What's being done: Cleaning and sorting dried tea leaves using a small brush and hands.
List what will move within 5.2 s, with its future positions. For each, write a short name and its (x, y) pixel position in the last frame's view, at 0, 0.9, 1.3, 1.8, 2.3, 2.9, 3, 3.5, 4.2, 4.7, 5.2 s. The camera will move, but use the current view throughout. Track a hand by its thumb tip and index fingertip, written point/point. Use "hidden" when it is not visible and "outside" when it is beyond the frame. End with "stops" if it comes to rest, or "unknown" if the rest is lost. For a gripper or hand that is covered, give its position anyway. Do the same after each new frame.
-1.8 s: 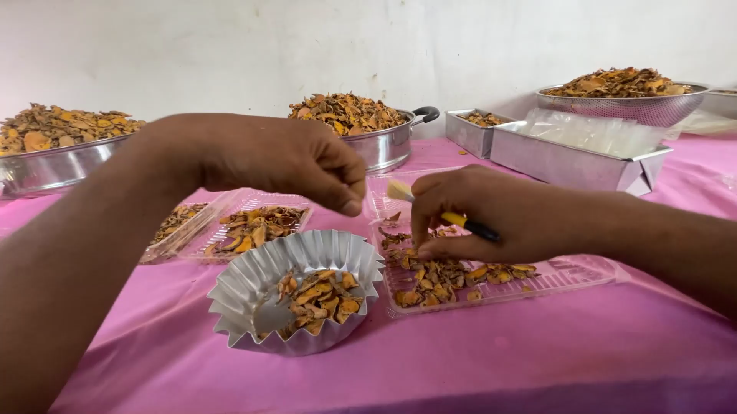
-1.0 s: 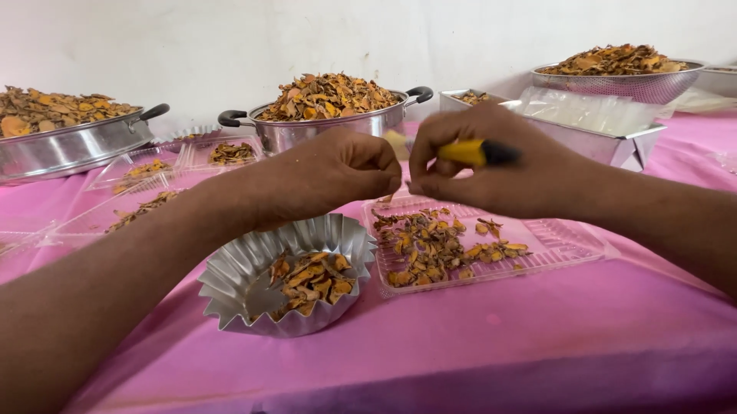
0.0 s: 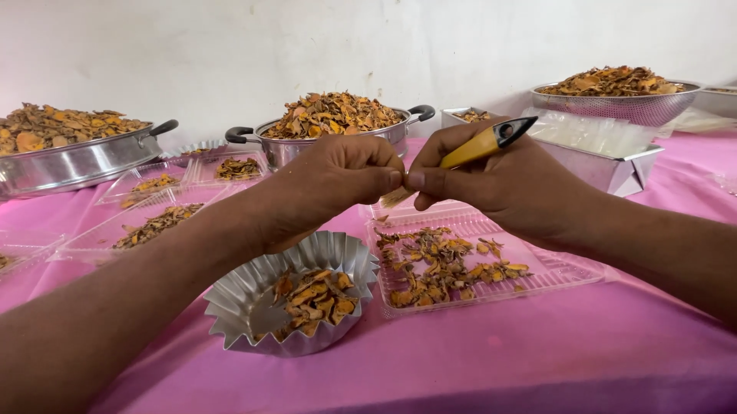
small brush with yellow and black handle: (463, 153) (519, 132) (457, 168) (473, 152) (495, 150) (498, 134) (494, 147) (494, 226) (496, 221) (492, 203) (479, 121)
small orange-brown dried leaf piece: hidden (385, 165) (404, 170) (385, 152) (368, 135) hidden hidden hidden hidden hidden hidden
left hand: (401, 180)/(386, 193) (381, 161)/(374, 157) (396, 164)/(386, 164) (416, 174)/(401, 192) (372, 147)/(357, 154) (334, 180)/(309, 176) (315, 230)/(306, 248) (394, 213)/(356, 203) (405, 201)/(392, 215) (420, 189)/(410, 203) (406, 170)/(404, 186)
right hand: (410, 179)/(410, 192) (462, 114)/(436, 128) (409, 173)/(406, 165) (416, 161)/(428, 174) (430, 155)/(412, 170) (441, 144)/(429, 164) (454, 165)/(435, 178) (478, 270)/(474, 273) (472, 275)/(483, 278) (465, 245)/(481, 254) (420, 157)/(422, 170)

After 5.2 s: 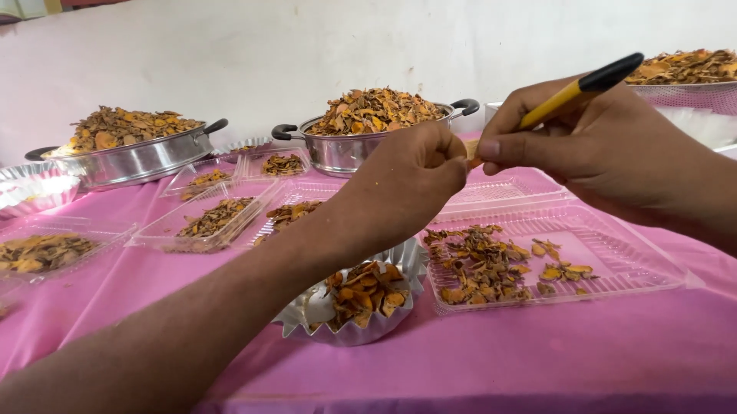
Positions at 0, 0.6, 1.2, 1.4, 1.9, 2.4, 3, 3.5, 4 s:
small brush with yellow and black handle: (546, 110) (551, 103) (547, 103) (535, 117) (563, 111) (578, 114) (597, 117) (539, 136) (610, 135)
orange dried leaf piece: (473, 161) (481, 145) (473, 133) (470, 146) hidden hidden hidden (467, 146) (495, 194)
left hand: (464, 162)/(461, 179) (473, 134)/(443, 165) (477, 143)/(461, 162) (473, 149)/(459, 163) (420, 148)/(388, 149) (423, 149)/(386, 149) (428, 150)/(395, 151) (467, 148)/(440, 162) (498, 171)/(495, 214)
right hand: (479, 149)/(480, 162) (493, 136)/(491, 144) (483, 132)/(485, 145) (474, 149)/(477, 162) (520, 125)/(484, 114) (516, 129)/(484, 137) (523, 141)/(489, 149) (470, 152)/(464, 135) (510, 192)/(503, 192)

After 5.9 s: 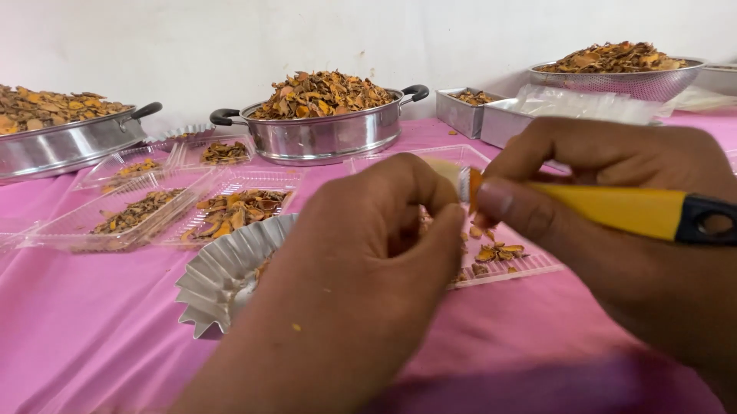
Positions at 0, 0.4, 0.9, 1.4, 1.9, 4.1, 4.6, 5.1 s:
small brush with yellow and black handle: (582, 202) (565, 207) (505, 236) (542, 191) (547, 198) hidden hidden (565, 218)
small brown dried leaf piece: hidden hidden hidden hidden (462, 211) (439, 207) (451, 218) (451, 218)
left hand: (466, 213)/(470, 250) (223, 239)/(221, 237) (206, 257)/(222, 264) (481, 240)/(479, 266) (452, 213)/(454, 244) (431, 218)/(434, 247) (443, 225)/(448, 255) (449, 215)/(459, 251)
right hand: (640, 166)/(637, 194) (498, 216)/(462, 243) (461, 270)/(451, 301) (467, 209)/(459, 222) (463, 207)/(471, 232) unknown

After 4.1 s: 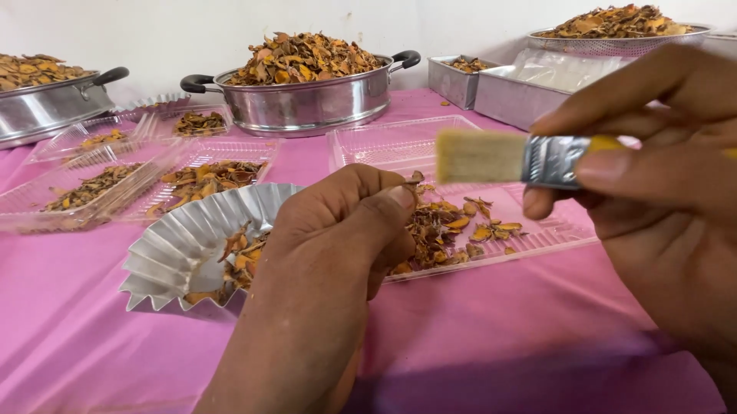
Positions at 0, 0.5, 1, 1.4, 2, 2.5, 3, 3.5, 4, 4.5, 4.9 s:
small brush with yellow and black handle: hidden hidden (554, 194) (628, 213) (545, 173) (429, 113) (494, 197) (493, 194) (529, 166) (596, 128) (633, 156)
small brown dried leaf piece: (415, 181) (427, 194) (433, 194) (423, 187) (374, 153) (328, 121) hidden hidden hidden hidden hidden
left hand: (405, 194)/(407, 228) (417, 202)/(423, 238) (424, 190)/(436, 232) (420, 194)/(422, 225) (403, 186)/(412, 234) (454, 266)/(452, 284) (413, 214)/(433, 245) (416, 227)/(428, 252) (402, 193)/(422, 221) (397, 205)/(403, 227) (404, 197)/(404, 223)

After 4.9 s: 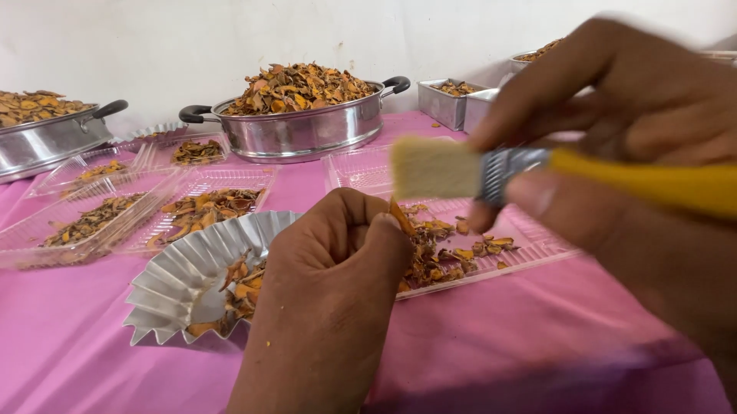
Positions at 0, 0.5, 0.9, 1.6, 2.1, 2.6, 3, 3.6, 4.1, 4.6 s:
small brush with yellow and black handle: (610, 178) (645, 190) (528, 235) (548, 214) (604, 271) (558, 205) (590, 67) (474, 225) (469, 233) (502, 176)
pointed orange dried leaf piece: (401, 219) (406, 214) (409, 219) (422, 213) (396, 215) (397, 218) (431, 34) hidden hidden hidden
left hand: (403, 221)/(404, 245) (400, 228)/(396, 252) (403, 226)/(412, 252) (421, 238)/(417, 270) (403, 240)/(394, 271) (404, 234)/(389, 277) (410, 238)/(412, 274) (409, 237)/(429, 270) (406, 238)/(425, 263) (396, 232)/(410, 262)
right hand: (660, 168)/(651, 152) (574, 185)/(568, 162) (414, 240)/(418, 190) (423, 212)/(418, 206) (457, 191)/(431, 164) (430, 225)/(423, 231) (403, 113)/(411, 137) (421, 253)/(420, 269) (418, 258)/(407, 256) (419, 205)/(417, 213)

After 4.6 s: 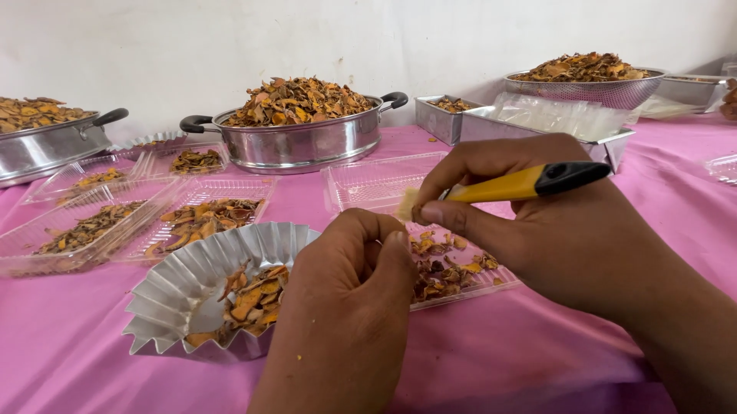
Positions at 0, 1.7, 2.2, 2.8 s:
small brush with yellow and black handle: (497, 189) hidden (619, 197) (545, 227)
dark brown dried leaf piece: (418, 215) (399, 228) (407, 232) (429, 221)
left hand: (399, 239)/(411, 268) (395, 242)/(397, 266) (398, 246)/(400, 267) (406, 224)/(414, 260)

